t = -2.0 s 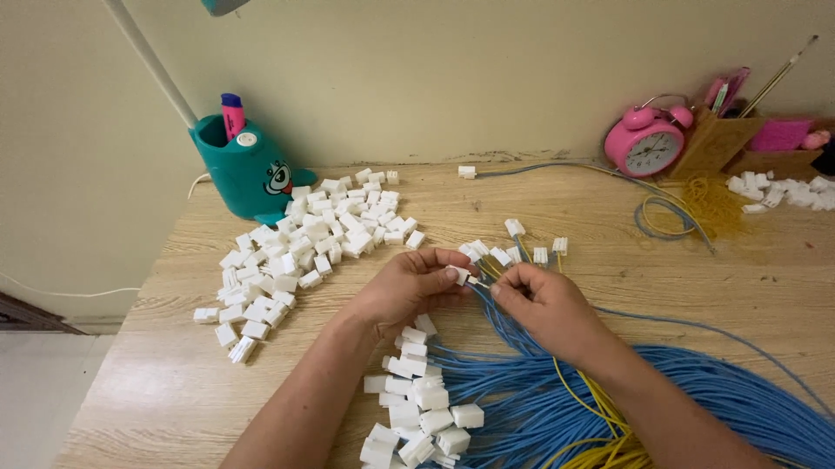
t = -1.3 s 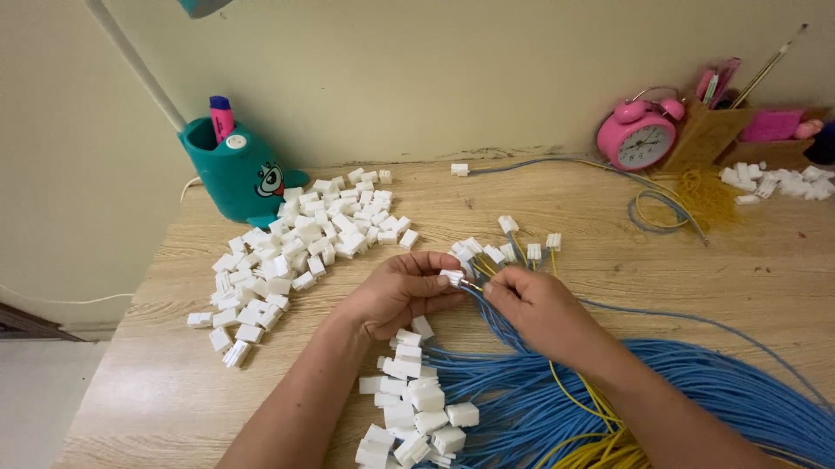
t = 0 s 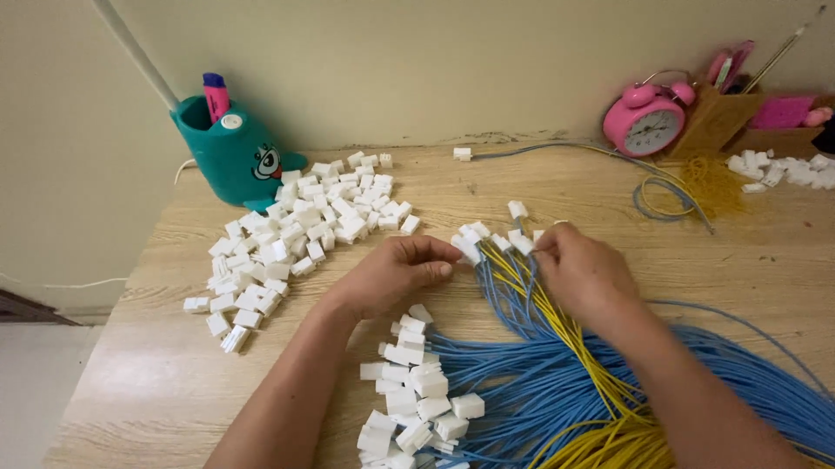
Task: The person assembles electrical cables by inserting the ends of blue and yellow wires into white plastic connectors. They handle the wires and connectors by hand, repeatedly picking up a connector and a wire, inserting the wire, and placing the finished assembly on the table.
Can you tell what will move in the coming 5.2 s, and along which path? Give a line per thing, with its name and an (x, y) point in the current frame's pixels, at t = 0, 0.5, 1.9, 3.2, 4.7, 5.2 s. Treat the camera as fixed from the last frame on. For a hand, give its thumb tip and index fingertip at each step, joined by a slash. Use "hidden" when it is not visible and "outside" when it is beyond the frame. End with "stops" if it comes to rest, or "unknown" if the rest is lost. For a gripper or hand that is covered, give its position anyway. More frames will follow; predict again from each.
white connector with blue wire: hidden hidden hidden (417, 314) (422, 317) (424, 283)
small bunch of yellow wires: hidden hidden (473, 460) (507, 244) (510, 240) (504, 244)
left hand: (452, 277)/(462, 260) (484, 295)/(492, 268) (510, 357)/(502, 337) (452, 251)/(450, 248) (412, 337)/(425, 315) (420, 275)/(431, 273)
right hand: (542, 257)/(543, 249) (487, 307)/(495, 244) (501, 456)/(513, 455) (477, 245)/(486, 251) (485, 242)/(504, 264) (474, 253)/(482, 264)

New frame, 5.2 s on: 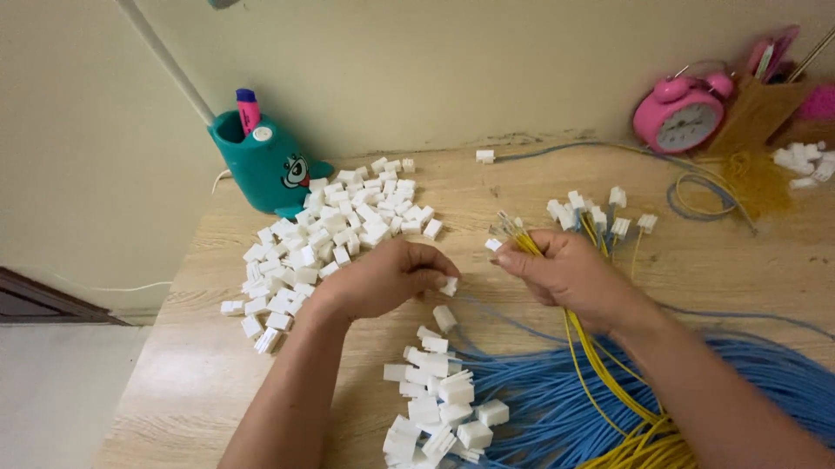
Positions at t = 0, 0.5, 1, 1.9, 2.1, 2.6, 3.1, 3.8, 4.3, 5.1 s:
white connector with blue wire: (449, 285) (463, 264) (469, 265) (479, 263) (483, 266) (529, 229) (479, 258) stops
white connector with blue wire: (444, 317) (444, 317) (444, 317) (444, 317) (444, 317) (444, 317) (449, 309) (473, 265) stops
small bunch of yellow wires: (528, 245) (532, 250) (530, 254) (529, 251) (530, 253) (563, 232) (546, 224) (530, 253) stops
left hand: (445, 277)/(455, 275) (456, 257)/(468, 255) (460, 257)/(472, 256) (475, 258)/(484, 254) (478, 259)/(484, 254) (446, 297)/(460, 268) (448, 324)/(462, 307) (474, 256)/(479, 252) (474, 262)/(482, 251) (466, 247)/(481, 254)
right hand: (498, 254)/(507, 266) (501, 268)/(504, 266) (500, 267)/(514, 273) (500, 262)/(510, 276) (504, 262)/(510, 276) (547, 235)/(563, 243) (527, 216)/(534, 252) (507, 264)/(514, 275) (509, 253)/(514, 273) (506, 263)/(513, 271)

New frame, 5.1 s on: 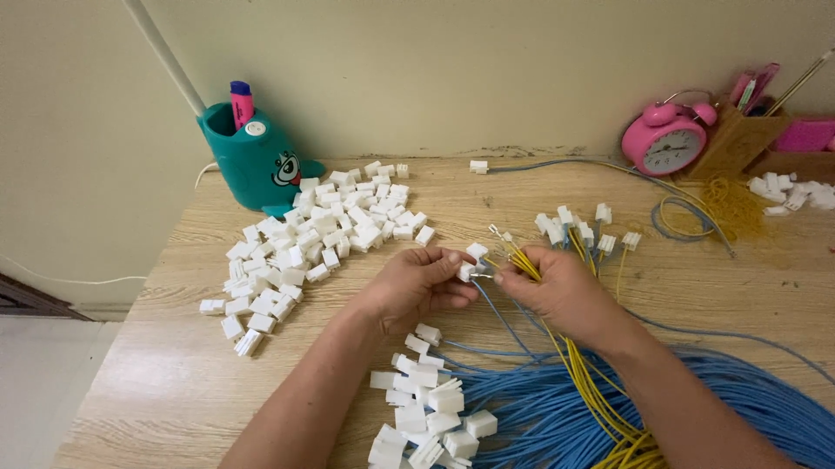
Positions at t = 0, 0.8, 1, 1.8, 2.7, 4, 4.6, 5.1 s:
white connector with blue wire: (466, 271) (476, 273) (476, 274) (483, 267) (486, 259) stops
white connector with blue wire: (428, 334) (428, 334) (428, 334) (428, 334) hidden (454, 267) (462, 265) (464, 265)
small bunch of yellow wires: (524, 263) (510, 274) (508, 275) (514, 271) (542, 248) (523, 266) (520, 270) (523, 275)
left hand: (459, 256)/(472, 263) (477, 254)/(479, 268) (477, 256)/(481, 270) (472, 253)/(481, 261) (454, 354)/(451, 331) (459, 270)/(473, 256) (461, 267)/(477, 250) (463, 268)/(476, 249)
right hand: (498, 273)/(505, 282) (492, 283)/(503, 296) (490, 279)/(507, 294) (497, 277)/(503, 294) (534, 252)/(548, 265) (497, 271)/(502, 281) (499, 274)/(503, 287) (497, 281)/(513, 293)

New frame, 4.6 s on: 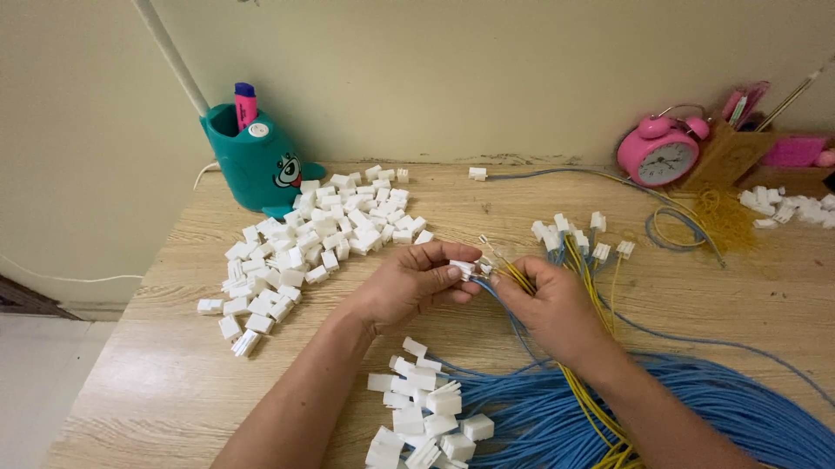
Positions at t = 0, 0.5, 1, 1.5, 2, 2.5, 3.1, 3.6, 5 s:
white connector with blue wire: (462, 270) (464, 270) (470, 275) (478, 275) (499, 258) (499, 258) hidden hidden hidden
white connector with blue wire: (414, 347) (414, 347) (414, 347) (414, 347) (424, 336) (436, 326) (454, 279) (456, 282) (468, 288)
small bunch of yellow wires: (518, 276) (521, 281) (507, 275) (512, 274) (556, 246) (484, 285) (499, 278) (504, 283) (504, 286)
left hand: (461, 272)/(476, 255) (463, 272)/(475, 254) (467, 276)/(479, 260) (477, 278)/(485, 263) (424, 358)/(427, 330) (432, 330)/(448, 322) (452, 268)/(459, 268) (452, 268)/(461, 271) (469, 292)/(475, 279)
right hand: (498, 279)/(501, 292) (496, 286)/(512, 298) (490, 287)/(501, 306) (498, 279)/(503, 296) (547, 245)/(559, 251) (484, 293)/(477, 306) (491, 288)/(495, 304) (494, 294)/(500, 309) (492, 296)/(496, 312)

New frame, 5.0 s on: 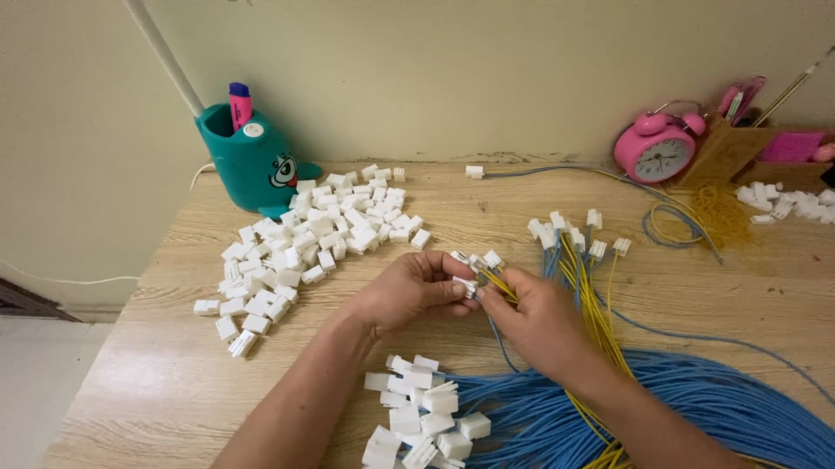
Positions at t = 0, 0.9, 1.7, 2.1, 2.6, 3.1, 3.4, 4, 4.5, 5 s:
white connector with blue wire: (466, 287) (514, 253) hidden hidden hidden hidden hidden hidden hidden hidden
white connector with blue wire: hidden hidden (411, 369) (441, 284) (448, 281) (451, 281) (464, 285) (469, 285) (455, 275) hidden
small bunch of yellow wires: (501, 284) (548, 254) (485, 287) (488, 285) (501, 292) (506, 296) (502, 298) (496, 294) (488, 298) hidden
left hand: (466, 291)/(473, 277) (439, 366)/(440, 338) (427, 372)/(433, 352) (440, 287)/(456, 276) (444, 269)/(457, 281) (452, 265)/(458, 289) (466, 269)/(471, 289) (468, 267)/(475, 287) (457, 261)/(460, 277) (451, 306)/(444, 294)
right hand: (489, 295)/(494, 311) (542, 258)/(555, 274) (477, 289)/(478, 310) (479, 292)/(481, 308) (485, 294)/(489, 305) (483, 298)/(493, 310) (480, 297)/(488, 309) (486, 298)/(489, 307) (493, 266)/(489, 276) (483, 284)/(487, 288)

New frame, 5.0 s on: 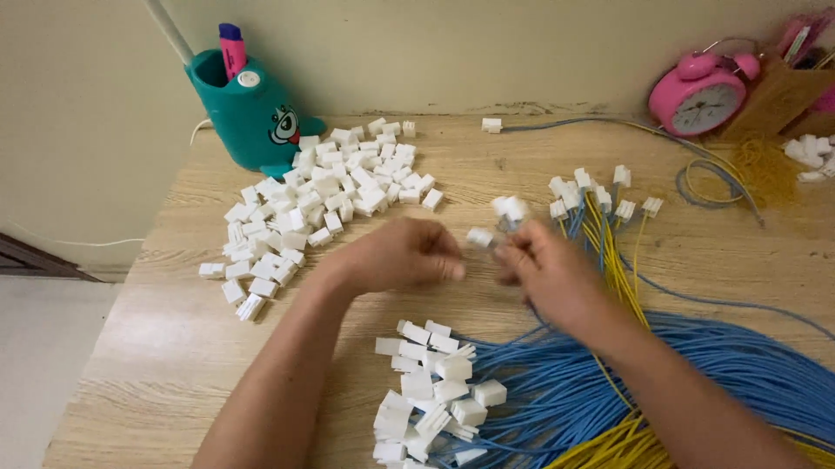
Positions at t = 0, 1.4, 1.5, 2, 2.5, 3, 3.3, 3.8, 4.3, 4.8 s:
white connector with blue wire: hidden hidden hidden (469, 354) (463, 233) (465, 222) (470, 226) (477, 228) (486, 235) (489, 237)
left hand: (465, 270)/(458, 258) (477, 343)/(469, 335) (494, 351)/(483, 345) (483, 376)/(464, 347) (454, 225)/(466, 217) (458, 221)/(470, 210) (462, 221)/(476, 211) (472, 224)/(482, 212) (479, 231)/(489, 221) (481, 230)/(489, 221)
right hand: (499, 247)/(503, 252) (508, 238)/(501, 240) (508, 240)/(502, 241) (502, 245)/(501, 240) (515, 226)/(507, 240) (506, 233)/(504, 242) (506, 241)/(502, 245) (509, 239)/(512, 247) (506, 247)/(504, 251) (503, 244)/(503, 249)

